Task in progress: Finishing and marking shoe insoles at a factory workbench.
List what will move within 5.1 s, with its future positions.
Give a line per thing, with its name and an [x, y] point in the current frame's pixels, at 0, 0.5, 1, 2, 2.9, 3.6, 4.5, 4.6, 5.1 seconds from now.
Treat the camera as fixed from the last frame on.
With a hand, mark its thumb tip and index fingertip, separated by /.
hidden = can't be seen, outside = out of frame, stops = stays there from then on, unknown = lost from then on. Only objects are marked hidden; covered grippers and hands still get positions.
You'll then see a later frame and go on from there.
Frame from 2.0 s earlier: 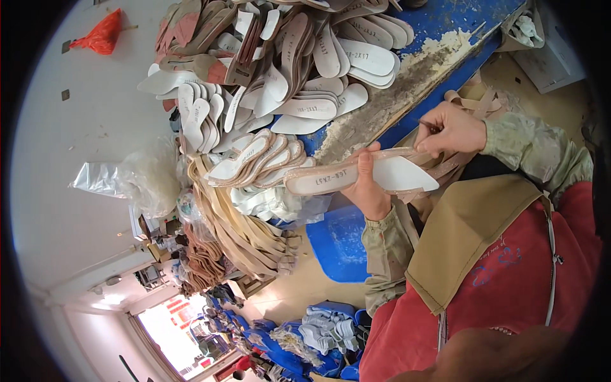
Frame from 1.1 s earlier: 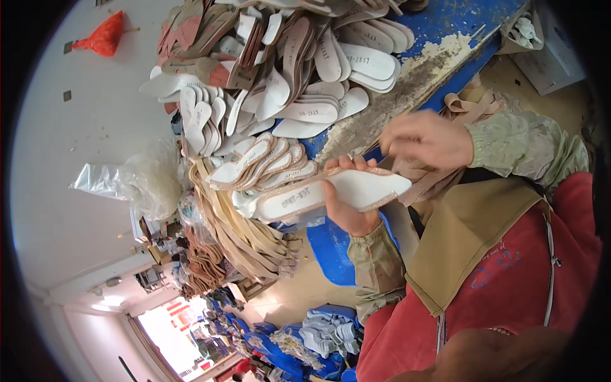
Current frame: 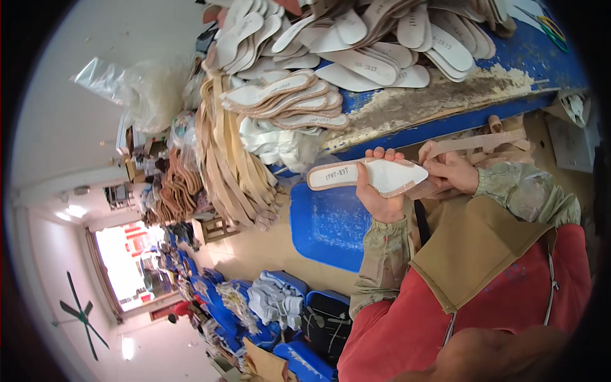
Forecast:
white pointed insole: [368, 176] [349, 190] [363, 182] [457, 186] [454, 168] [440, 170] [265, 57] stops
glittery rose-gold trim strip: [403, 187] [384, 183] [389, 177] [440, 141] [459, 157] [457, 166] hidden hidden hidden
small dark thread snips: hidden hidden hidden hidden [478, 167] [477, 160] [502, 113] [529, 110] hidden
glittery rose-gold trim strip: hidden hidden hidden hidden hidden [491, 137] [452, 113] [464, 109] [515, 85]
left hand: [363, 165]/[369, 155] [340, 178]/[344, 170] [348, 168]/[358, 168] [416, 157]/[423, 129] [418, 139]/[430, 132] [393, 137]/[432, 132] [485, 170]/[490, 145] [511, 181]/[517, 160] outside
right hand: [425, 162]/[419, 160] [405, 185]/[413, 188] [412, 183]/[418, 191] [440, 144]/[444, 142] [472, 164]/[479, 167] [471, 177]/[470, 176] [482, 135]/[483, 135] [513, 128]/[514, 126] [565, 99]/[563, 92]

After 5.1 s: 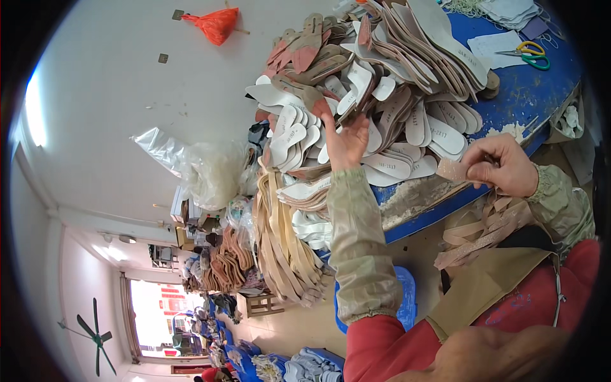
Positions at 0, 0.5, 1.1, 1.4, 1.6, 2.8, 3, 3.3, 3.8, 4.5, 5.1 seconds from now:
small dark thread snips: [489, 159] [477, 132] [519, 94] [535, 68] [535, 59] [487, 1] [487, 4] [482, 12] [464, 41] [375, 178] [393, 170]
white pointed insole: [449, 43] [449, 43] [449, 43] [449, 43] [449, 43] [448, 45] [452, 45] [453, 87] [439, 178] [431, 181] [434, 180]
glittery rose-gold trim strip: [453, 171] [454, 150] [486, 104] [507, 79] [510, 65] [466, 6] [466, 8] outside [508, 123] [389, 187] [399, 184]
left hand: [333, 118]/[353, 115] [342, 125]/[353, 122] [413, 76]/[425, 81] unknown
right hand: [470, 172]/[468, 168] [462, 150]/[461, 151] [500, 103]/[497, 99] [519, 71]/[516, 68] [520, 59]/[518, 56] [479, 7]/[479, 7] [479, 8]/[478, 7] outside [460, 80]/[458, 83] [378, 188]/[378, 190] [394, 181]/[394, 180]

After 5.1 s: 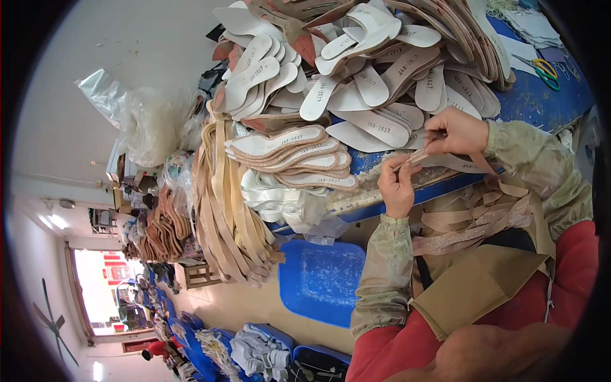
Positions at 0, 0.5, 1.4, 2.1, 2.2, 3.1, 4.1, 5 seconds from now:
small dark thread snips: [434, 134] [467, 148] hidden [516, 143] [530, 145] [523, 163] [581, 192] [517, 213]
white pointed insole: [441, 160] [442, 158] [456, 164] [430, 148] [421, 144] [421, 151] [485, 220] [463, 234]
glittery rose-gold trim strip: [420, 156] [459, 149] [488, 157] [509, 144] [524, 145] [513, 163] [565, 207] [489, 202]
left hand: [408, 164]/[405, 156] [437, 159]/[440, 150] [472, 167]/[479, 157] [488, 167]/[481, 140] [494, 165]/[479, 141] [497, 146]/[503, 143] [548, 248]/[549, 221] [498, 208]/[495, 203]
right hand: [434, 151]/[433, 149] [467, 157]/[468, 150] [498, 162]/[498, 161] [518, 157]/[519, 149] [529, 157]/[529, 149] [521, 170]/[522, 170] [578, 211]/[580, 201] [513, 220]/[516, 219]

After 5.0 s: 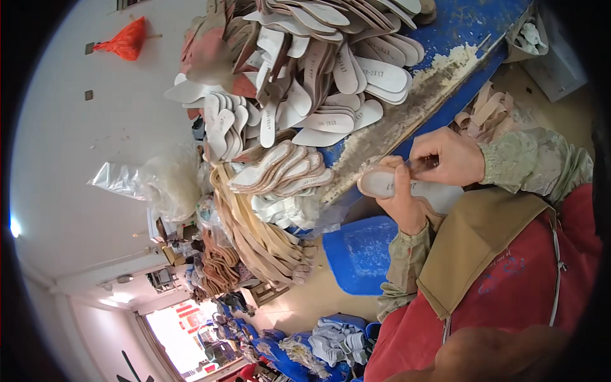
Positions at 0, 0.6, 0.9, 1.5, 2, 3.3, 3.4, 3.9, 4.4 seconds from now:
small dark thread snips: [425, 163] [441, 153] [446, 141] [439, 155] [449, 132] hidden hidden hidden [407, 155]
white pointed insole: [412, 189] [411, 188] [386, 184] [383, 176] [373, 177] [384, 184] [382, 186] [370, 190] [378, 186]
glittery rose-gold trim strip: [377, 168] [420, 174] [415, 162] [417, 162] [412, 151] [411, 191] [409, 193] [405, 196] [399, 171]
left hand: [392, 169]/[391, 164] [424, 176]/[422, 169] [384, 165]/[382, 160] [385, 157]/[380, 153] [366, 156]/[364, 151] [374, 174]/[381, 170] [374, 175]/[380, 172] [363, 181]/[367, 175] [367, 173]/[370, 169]
right hand: [420, 173]/[425, 170] [444, 173]/[444, 174] [438, 161]/[439, 160] [439, 173]/[441, 173] [438, 152]/[435, 151] [437, 173]/[433, 169] [431, 170]/[425, 167] [420, 167]/[418, 169] [408, 171]/[421, 170]

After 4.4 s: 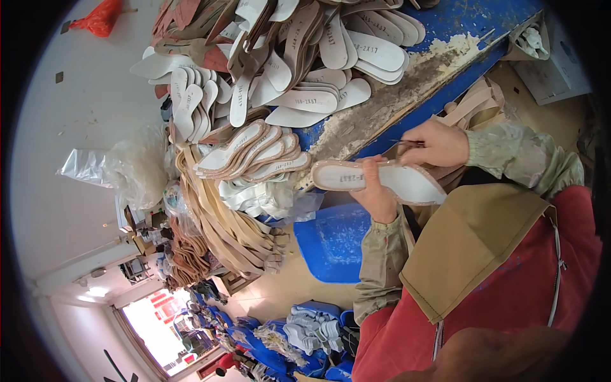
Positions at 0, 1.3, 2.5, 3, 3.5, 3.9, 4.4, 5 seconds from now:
small dark thread snips: [411, 143] [408, 133] [447, 164] [450, 115] [498, 67] [427, 148] [431, 156] hidden
white pointed insole: [377, 179] [419, 177] [337, 196] [223, 143] [216, 147] stops
glittery rose-gold trim strip: [401, 162] [392, 141] hidden hidden hidden hidden hidden hidden
glittery rose-gold trim strip: hidden hidden hidden hidden [438, 145] [410, 162] [415, 175] [475, 143]
left hand: [363, 162]/[365, 157] [380, 151]/[389, 133] [330, 159]/[330, 153] [261, 152]/[243, 144] [396, 180]/[392, 168] [395, 174]/[392, 168] [424, 187]/[419, 182] [456, 214]/[445, 188]
right hand: [412, 163]/[425, 162] [410, 147]/[422, 148] [440, 184]/[442, 189] [450, 128]/[445, 126] [497, 74]/[494, 67] [425, 152]/[417, 145] [427, 172]/[434, 166] [500, 109]/[504, 99]

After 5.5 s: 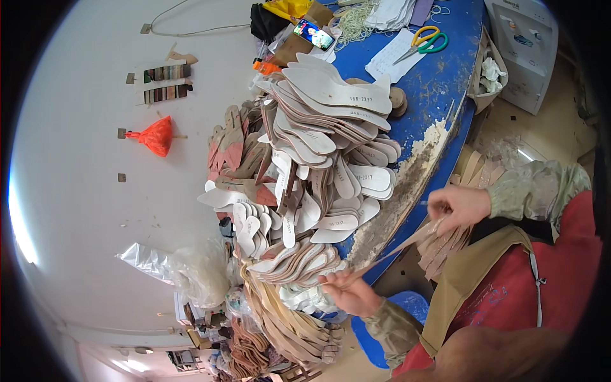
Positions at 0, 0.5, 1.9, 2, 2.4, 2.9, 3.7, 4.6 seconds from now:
small dark thread snips: hidden [429, 191] [430, 85] [417, 69] [384, 44] [389, 44] [329, 250] [327, 246]
white pointed insole: [340, 89] [340, 89] [348, 78] [340, 84] [351, 85] [370, 128] [367, 233] [379, 221]
glittery rose-gold trim strip: [396, 250] [435, 219] [419, 96] [462, 121] [445, 106] [443, 109] [328, 261] [333, 255]
left hand: [325, 281]/[325, 271] [441, 233]/[449, 229] [310, 57]/[308, 37] [313, 62]/[310, 48] [327, 49]/[326, 46] [334, 125]/[331, 116] [334, 263]/[316, 260] [331, 265]/[330, 260]
right hand: [442, 234]/[440, 222] [417, 219]/[420, 221] [419, 93]/[415, 95] [411, 78]/[408, 81] [379, 52]/[379, 54] [384, 50]/[384, 52] [334, 256]/[336, 256] [332, 252]/[333, 249]

